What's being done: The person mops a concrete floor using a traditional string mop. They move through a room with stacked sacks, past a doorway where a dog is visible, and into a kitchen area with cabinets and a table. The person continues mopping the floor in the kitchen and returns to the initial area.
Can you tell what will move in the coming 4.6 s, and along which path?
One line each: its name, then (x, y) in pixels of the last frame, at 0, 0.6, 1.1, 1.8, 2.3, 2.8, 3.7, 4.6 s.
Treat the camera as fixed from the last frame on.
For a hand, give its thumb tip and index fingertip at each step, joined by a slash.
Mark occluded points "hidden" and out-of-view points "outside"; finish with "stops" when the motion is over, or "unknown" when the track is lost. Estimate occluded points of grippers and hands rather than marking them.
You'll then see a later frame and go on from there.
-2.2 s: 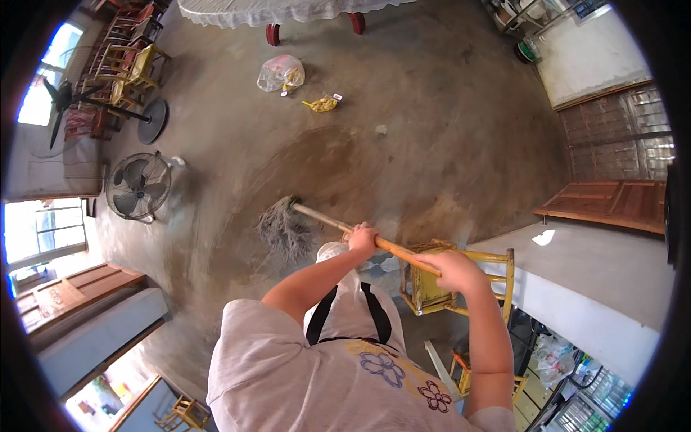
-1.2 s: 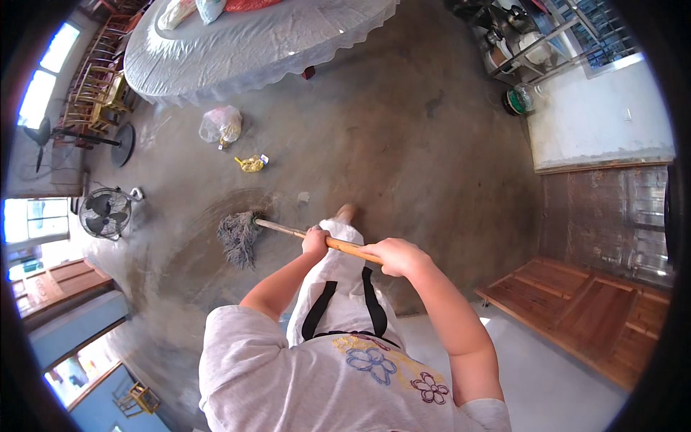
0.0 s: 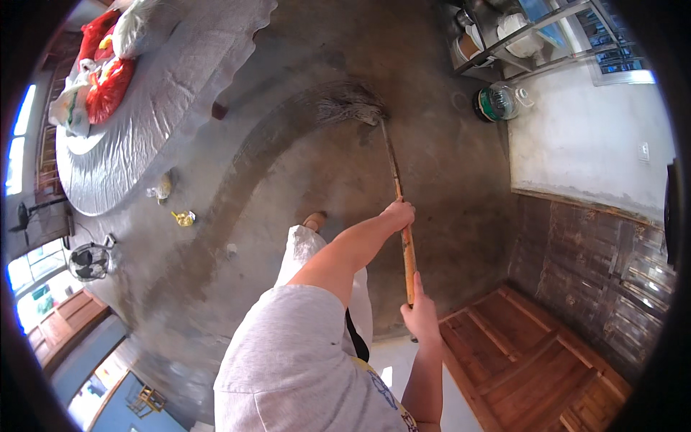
string mop with wooden handle: (394, 171) (366, 239) (251, 318) (321, 306) (466, 251) (480, 278) (303, 344) (503, 281)
left hand: (402, 225)/(404, 224) (402, 271)/(404, 264) (297, 307)/(300, 306) (359, 289)/(358, 285) (482, 288)/(484, 284) (485, 310)/(488, 307) (341, 331)/(342, 326) (490, 297)/(491, 297)
right hand: (408, 308)/(422, 274) (445, 354)/(439, 320) (344, 366)/(316, 347) (421, 317)/(402, 316) (512, 345)/(511, 325) (503, 372)/(509, 346) (399, 376)/(374, 360) (529, 346)/(530, 331)

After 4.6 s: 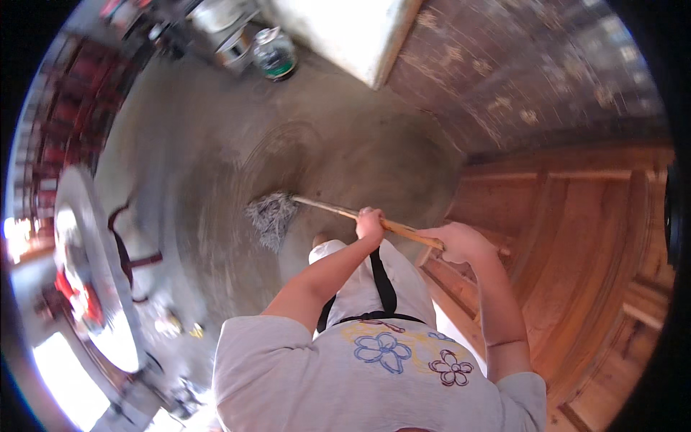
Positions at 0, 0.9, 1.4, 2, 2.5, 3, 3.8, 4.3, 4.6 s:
string mop with wooden handle: (334, 210) (406, 232) (288, 322) (224, 327) (287, 245) (295, 175) (215, 345) (223, 392) (227, 400)
left hand: (379, 220)/(380, 219) (358, 254)/(357, 254) (249, 302)/(249, 299) (200, 286)/(199, 289) (250, 225)/(254, 232) (270, 181)/(272, 182) (208, 326)/(207, 327) (208, 370)/(207, 371) (215, 380)/(215, 381)
right hand: (442, 251)/(418, 233) (314, 310)/(347, 297) (184, 305)/(207, 318) (145, 286)/(161, 302) (172, 243)/(202, 253) (207, 220)/(234, 211) (158, 355)/(170, 356) (167, 393)/(180, 395) (182, 406)/(192, 407)

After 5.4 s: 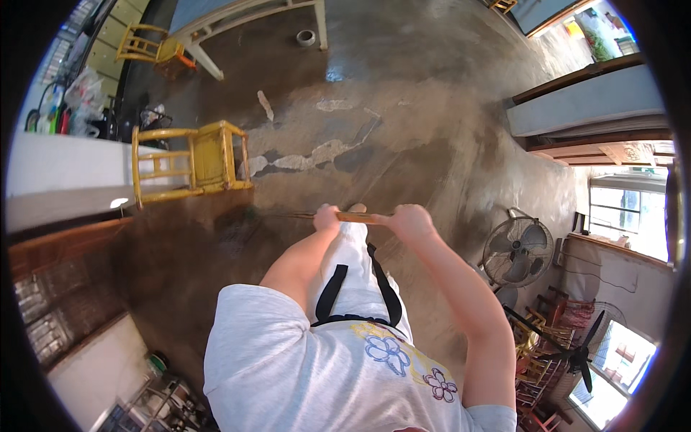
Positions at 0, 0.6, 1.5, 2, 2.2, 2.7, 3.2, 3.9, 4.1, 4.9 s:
string mop with wooden handle: (297, 215) (447, 103) (426, 120) (365, 174) (365, 171) (429, 105) (454, 45) (516, 14) (524, 13) (498, 8)
left hand: (334, 213)/(335, 213) (468, 139)/(471, 138) (461, 164)/(459, 154) (405, 182)/(399, 177) (380, 177)/(374, 179) (410, 127)/(407, 129) (440, 65)/(440, 66) (510, 34)/(507, 35) (522, 35)/(522, 32) (490, 24)/(485, 21)
right hand: (398, 223)/(375, 217) (523, 168)/(515, 153) (494, 173)/(486, 155) (438, 170)/(422, 167) (439, 163)/(424, 160) (519, 83)/(514, 76) (510, 27)/(509, 25) (559, 37)/(559, 35) (560, 34)/(560, 33) (528, 5)/(527, 5)

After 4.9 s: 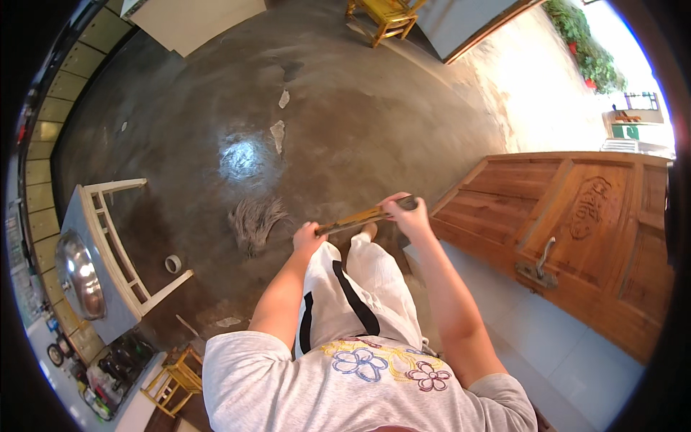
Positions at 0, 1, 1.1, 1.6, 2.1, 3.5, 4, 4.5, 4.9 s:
string mop with wooden handle: (322, 230) (477, 84) (496, 78) (535, 94) (532, 89) (545, 61) (556, 76) (566, 70) (570, 70)
left hand: (325, 235)/(318, 232) (471, 118)/(469, 115) (491, 120)/(489, 115) (517, 112)/(516, 113) (520, 112)/(513, 106) outside (545, 79)/(540, 82) (557, 79)/(555, 79) (559, 73)/(556, 70)
right hand: (386, 204)/(385, 205) (553, 115)/(554, 111) (567, 119)/(569, 115) (539, 108)/(540, 110) (518, 101)/(521, 103) (538, 75)/(540, 78) (549, 81)/(550, 82) (565, 71)/(566, 73) (566, 66)/(566, 67)

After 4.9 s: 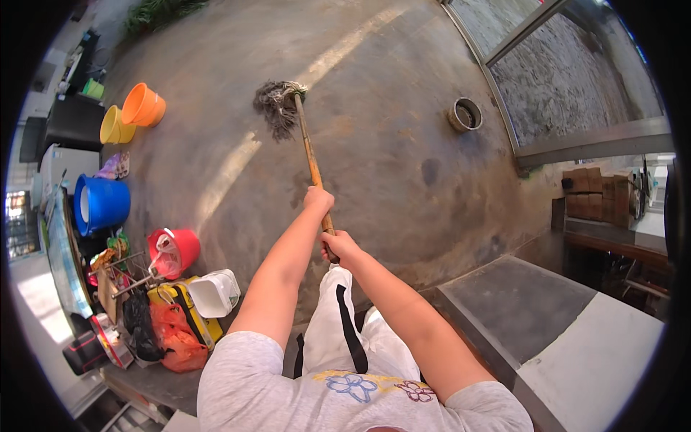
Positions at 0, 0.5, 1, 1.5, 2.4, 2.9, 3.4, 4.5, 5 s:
string mop with wooden handle: (309, 151) (363, 155) (470, 202) (518, 254) (447, 261) (371, 246) (413, 110) (227, 197) (219, 185)
left hand: (326, 199)/(317, 197) (376, 188)/(374, 198) (463, 260)/(453, 267) (485, 284)/(474, 285) (385, 258)/(387, 243) (314, 237)/(312, 231) (354, 126)/(351, 124) (220, 171)/(223, 165) (229, 152)/(239, 152)
right hand: (320, 239)/(324, 242) (392, 251)/(397, 255) (467, 319)/(468, 321) (477, 301)/(475, 304) (353, 236)/(348, 235) (281, 175)/(277, 176) (311, 45)/(304, 47) (185, 105)/(189, 112) (217, 77)/(213, 77)

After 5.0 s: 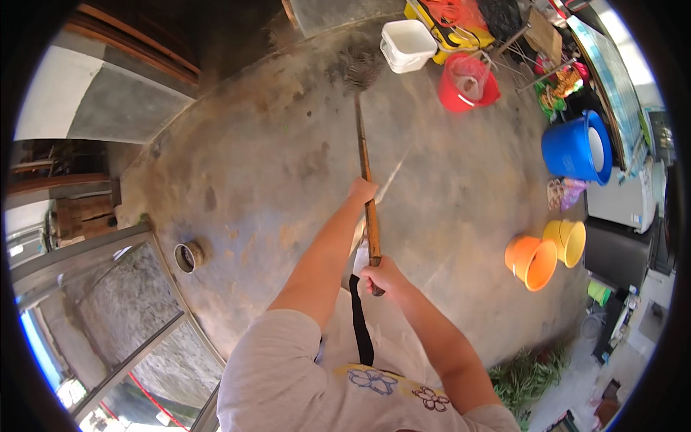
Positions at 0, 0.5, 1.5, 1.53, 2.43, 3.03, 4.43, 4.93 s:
string mop with wooden handle: (362, 140) (289, 262) (431, 283) (439, 281) (547, 205) (492, 234) (530, 257) (530, 293)
left hand: (374, 186)/(366, 188) (331, 267)/(331, 271) (440, 304)/(431, 305) (446, 305)/(437, 306) (532, 234)/(524, 225) (483, 275)/(476, 275) (508, 288)/(499, 283) (502, 318)/(498, 306)
right hand: (364, 273)/(369, 273) (355, 366)/(361, 367) (468, 351)/(465, 335) (472, 353)/(470, 336) (532, 262)/(540, 248) (498, 331)/(503, 305) (514, 339)/(521, 317) (498, 359)/(509, 342)

